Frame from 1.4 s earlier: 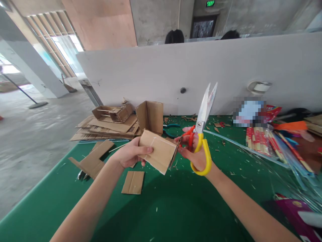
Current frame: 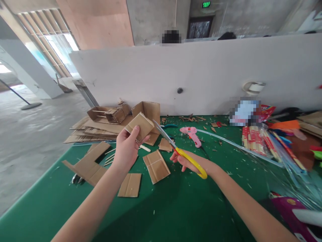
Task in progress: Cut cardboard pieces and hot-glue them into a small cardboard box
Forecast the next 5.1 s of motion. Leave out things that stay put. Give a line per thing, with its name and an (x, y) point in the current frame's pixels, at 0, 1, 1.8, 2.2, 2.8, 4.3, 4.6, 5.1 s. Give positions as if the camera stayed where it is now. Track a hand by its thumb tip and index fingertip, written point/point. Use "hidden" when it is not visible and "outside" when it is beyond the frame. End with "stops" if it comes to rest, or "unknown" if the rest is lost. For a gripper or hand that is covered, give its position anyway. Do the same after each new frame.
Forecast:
scissors with yellow and red handles: (174, 146) (175, 150) (175, 151) (175, 151) (195, 131) (250, 116) (259, 115) (295, 111)
small cardboard rectangle: (140, 127) (148, 133) (151, 136) (151, 135) (165, 123) (201, 131) (204, 130) (211, 130)
left hand: (141, 125)/(139, 124) (150, 132)/(145, 131) (153, 135)/(150, 134) (152, 135)/(149, 133) (165, 123)/(161, 123) (178, 140)/(180, 139) (178, 142)/(178, 143) (178, 117)/(181, 113)
right hand: (175, 159)/(174, 161) (170, 158)/(179, 164) (170, 158)/(181, 167) (170, 161)/(178, 166) (189, 136)/(191, 151) (214, 123)/(221, 124) (219, 122)/(225, 122) (227, 119)/(237, 119)

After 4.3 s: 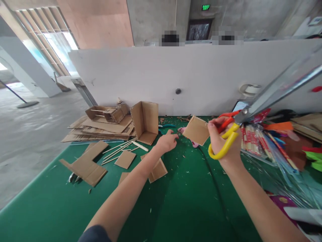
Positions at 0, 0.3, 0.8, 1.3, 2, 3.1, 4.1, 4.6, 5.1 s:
scissors with yellow and red handles: (241, 116) (250, 115) (280, 111) (236, 127) (179, 137) (177, 141) (177, 142) (179, 144) (179, 144)
small cardboard rectangle: (197, 130) (199, 129) (206, 129) (184, 135) (150, 117) (154, 122) stops
left hand: (176, 140)/(177, 139) (175, 142)/(175, 143) (175, 116)/(178, 113) (187, 143)/(184, 137) (158, 120)/(154, 118) (160, 125)/(156, 121) (159, 125)/(156, 122) (160, 126)/(156, 122) (161, 127)/(159, 124)
right hand: (209, 123)/(215, 123) (213, 121)/(219, 121) (220, 118)/(229, 119) (199, 128)/(204, 129) (177, 151)/(174, 150) (174, 151)/(173, 152) (176, 149)/(176, 158) (173, 150)/(180, 158) (173, 151)/(181, 159)

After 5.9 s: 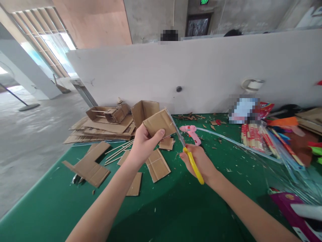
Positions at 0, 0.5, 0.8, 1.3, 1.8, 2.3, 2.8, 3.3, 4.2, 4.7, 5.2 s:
scissors with yellow and red handles: (184, 145) (185, 145) (185, 146) (182, 143) (182, 145) (184, 145) (183, 142) (182, 141) (182, 145) (193, 134) (194, 131)
small cardboard rectangle: (160, 125) (162, 127) (160, 127) (161, 127) (162, 128) (161, 128) (158, 126) (154, 124) (154, 126) (160, 136) (166, 143)
left hand: (165, 129)/(161, 124) (168, 134)/(164, 125) (166, 133)/(161, 126) (165, 131)/(161, 126) (167, 132)/(163, 126) (166, 132)/(163, 126) (161, 133)/(157, 125) (156, 128)/(154, 123) (157, 129)/(155, 125) (158, 138)/(158, 134) (165, 153)/(164, 152)
right hand: (177, 152)/(187, 161) (177, 153)/(184, 161) (177, 156)/(183, 160) (177, 155)/(178, 159) (178, 152)/(183, 162) (176, 153)/(184, 160) (180, 154)/(185, 163) (186, 156)/(181, 158) (179, 153)/(188, 161) (191, 141)/(188, 156) (193, 137)/(185, 146)

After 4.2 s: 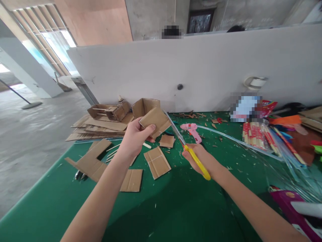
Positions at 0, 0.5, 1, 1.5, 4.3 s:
scissors with yellow and red handles: (183, 143) (194, 131) (195, 128) (203, 125) (235, 109)
small cardboard rectangle: (155, 122) (162, 133) (168, 140) (172, 140) (173, 135)
left hand: (158, 126)/(155, 122) (159, 135)/(159, 131) (165, 150)/(165, 149) (173, 155)/(173, 155) (165, 145)/(170, 143)
right hand: (180, 150)/(189, 158) (192, 138)/(188, 153) (194, 134)/(186, 144) (202, 134)/(189, 140) (241, 126)/(208, 131)

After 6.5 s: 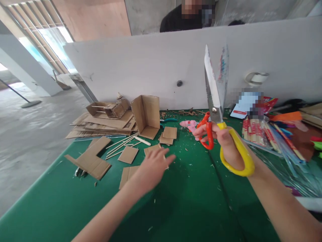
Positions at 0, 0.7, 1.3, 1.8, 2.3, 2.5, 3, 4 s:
scissors with yellow and red handles: (217, 114) (206, 117) (201, 125) (198, 126) (178, 136) (178, 136) (179, 136) (180, 140)
larger cardboard rectangle with a pale line: (155, 155) (156, 143) (176, 127) (173, 119) (149, 110) (149, 111) (149, 112) (148, 115)
left hand: (164, 166)/(175, 156) (152, 139)/(148, 137) (176, 135)/(173, 129) (172, 130)/(169, 132) (161, 124)/(157, 124) (162, 125)/(157, 126) (160, 125)/(156, 126) (161, 127)/(158, 131)
right hand: (222, 131)/(198, 137) (210, 132)/(190, 139) (181, 139)/(180, 132) (182, 137)/(180, 137) (178, 148)/(177, 153) (178, 148)/(177, 153) (178, 147)/(178, 154) (176, 148)/(183, 158)

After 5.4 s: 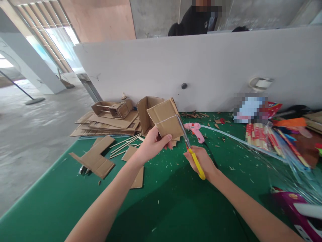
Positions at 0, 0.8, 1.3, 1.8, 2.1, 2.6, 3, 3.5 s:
scissors with yellow and red handles: (188, 143) (182, 140) (201, 129) (198, 130) (190, 136) (184, 141) stops
larger cardboard rectangle with a pale line: (166, 120) (154, 112) (181, 130) (173, 133) (156, 110) (169, 117) stops
left hand: (174, 135)/(170, 136) (162, 124)/(157, 126) (187, 145)/(183, 139) (164, 135)/(160, 132) (155, 121)/(150, 121) (167, 129)/(161, 124) (165, 127)/(160, 124) (166, 130)/(161, 125)
right hand: (184, 151)/(191, 161) (183, 151)/(180, 158) (186, 143)/(184, 141) (189, 141)/(186, 143) (189, 147)/(190, 153) (184, 151)/(186, 158) (185, 151)/(183, 156) (182, 150)/(189, 158)

